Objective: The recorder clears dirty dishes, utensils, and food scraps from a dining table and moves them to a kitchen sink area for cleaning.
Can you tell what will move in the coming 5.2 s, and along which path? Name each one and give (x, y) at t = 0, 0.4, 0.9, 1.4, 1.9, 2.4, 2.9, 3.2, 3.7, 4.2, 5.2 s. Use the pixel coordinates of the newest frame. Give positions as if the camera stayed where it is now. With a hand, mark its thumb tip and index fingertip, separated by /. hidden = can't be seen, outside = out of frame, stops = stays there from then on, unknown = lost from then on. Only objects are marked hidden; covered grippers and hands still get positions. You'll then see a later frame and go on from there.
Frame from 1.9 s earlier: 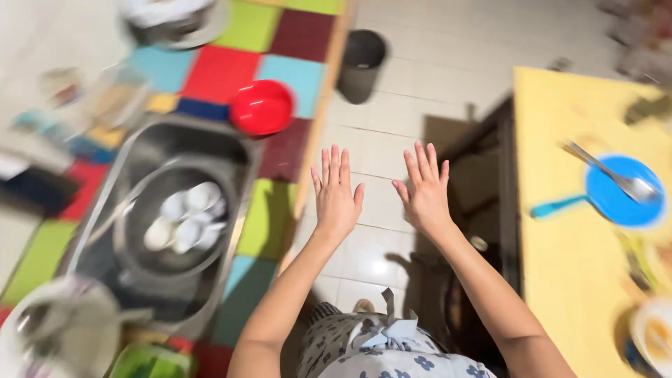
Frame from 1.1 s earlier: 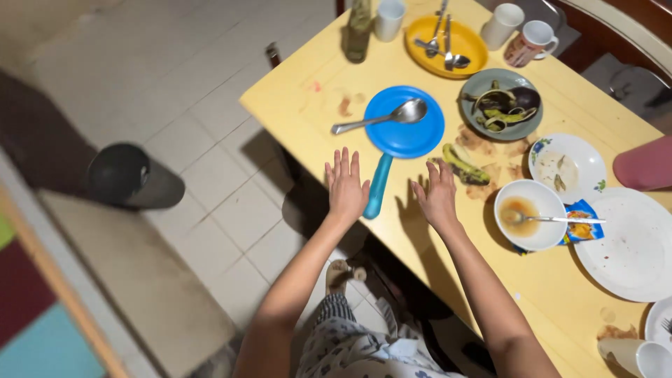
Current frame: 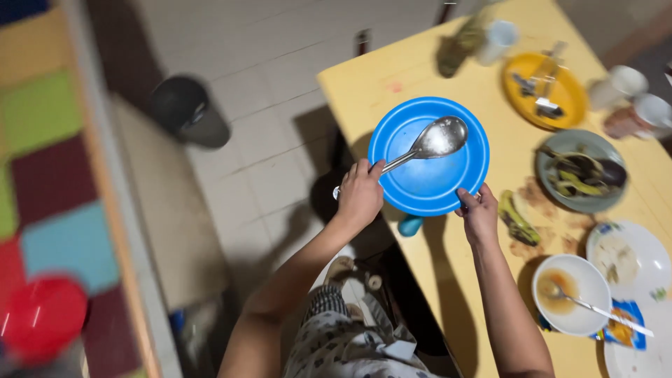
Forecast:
blue plastic plate: (428, 155) (242, 202) outside outside outside outside outside stops
large steel serving spoon: (407, 156) (214, 221) outside outside outside outside outside stops
teal cutlery case: (411, 224) (411, 224) (411, 224) (411, 224) (411, 224) (411, 224) (411, 224) (411, 224) (411, 224) (411, 224) (401, 253)
left hand: (375, 185)/(382, 161) (195, 276)/(182, 253) outside outside outside outside outside outside outside (342, 300)/(334, 270) (391, 286)/(391, 264)
right hand: (460, 189)/(463, 182) (287, 209)/(285, 202) outside outside outside outside outside outside outside/(109, 374) (388, 286)/(401, 261) (414, 279)/(415, 245)

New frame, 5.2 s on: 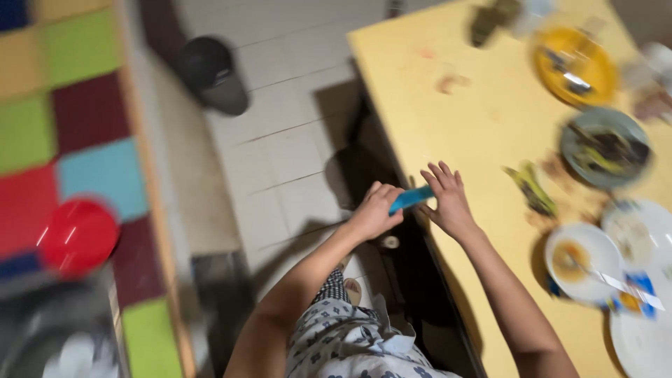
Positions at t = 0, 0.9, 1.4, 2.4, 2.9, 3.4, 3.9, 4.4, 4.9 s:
teal cutlery case: (411, 198) outside outside outside stops
white soup bowl: (584, 262) (584, 262) (584, 262) (584, 262) (584, 262) (584, 262) (616, 241) (592, 248) (500, 237)
spoon with patterned handle: (609, 280) (609, 280) (609, 280) (609, 280) (609, 280) (609, 280) (609, 280) (626, 263) (542, 250)
blue snack wrapper: (634, 296) (634, 296) (634, 296) (634, 296) (634, 296) (634, 296) (634, 296) (644, 247) outside
left hand: (399, 209)/(400, 188) outside outside outside (117, 344)/(63, 338) (425, 257)/(424, 221) (551, 252)/(549, 213) (532, 239)/(535, 211) (450, 235)/(444, 200)
right hand: (422, 206)/(425, 169) outside outside outside (150, 303)/(131, 279) (470, 258)/(493, 236) (573, 277)/(607, 272) (597, 279)/(604, 283) (538, 228)/(508, 215)

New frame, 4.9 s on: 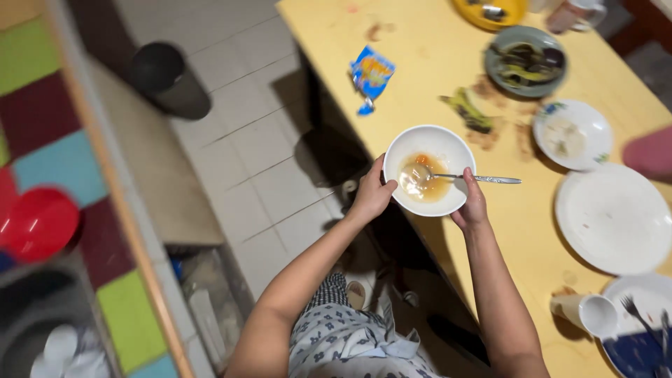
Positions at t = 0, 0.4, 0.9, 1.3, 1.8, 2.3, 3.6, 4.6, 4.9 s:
white soup bowl: (428, 170) (252, 194) outside outside outside outside outside outside outside
spoon with patterned handle: (464, 176) (303, 171) (58, 234) outside outside outside hidden outside outside
left hand: (393, 182)/(386, 153) (228, 204)/(220, 190) outside outside outside outside outside outside outside
right hand: (469, 167)/(446, 164) (307, 164)/(302, 163) (48, 234)/(58, 235) outside outside outside outside outside outside

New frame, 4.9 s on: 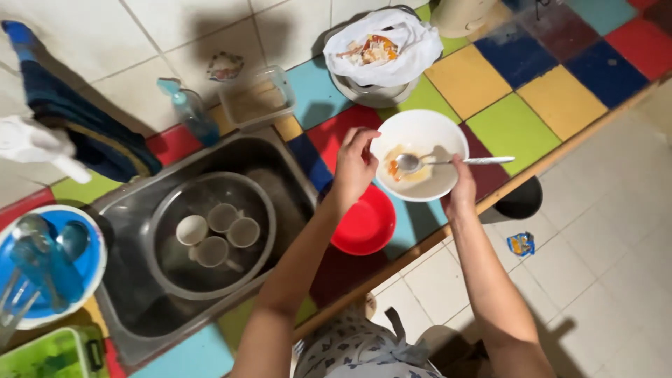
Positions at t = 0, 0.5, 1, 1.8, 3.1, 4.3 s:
white soup bowl: (419, 155) (427, 81) (389, 51) (409, 51) (381, 203) (500, 358)
spoon with patterned handle: (454, 162) (460, 91) (396, 56) (433, 77) (404, 198) hidden
left hand: (372, 154)/(377, 132) (365, 109)/(349, 92) (362, 121)/(346, 102) (366, 126)/(351, 98) (349, 207)/(345, 196) outside
right hand: (455, 156)/(443, 153) (461, 86)/(454, 82) (409, 67)/(413, 37) (424, 77)/(435, 51) (404, 194)/(414, 179) outside

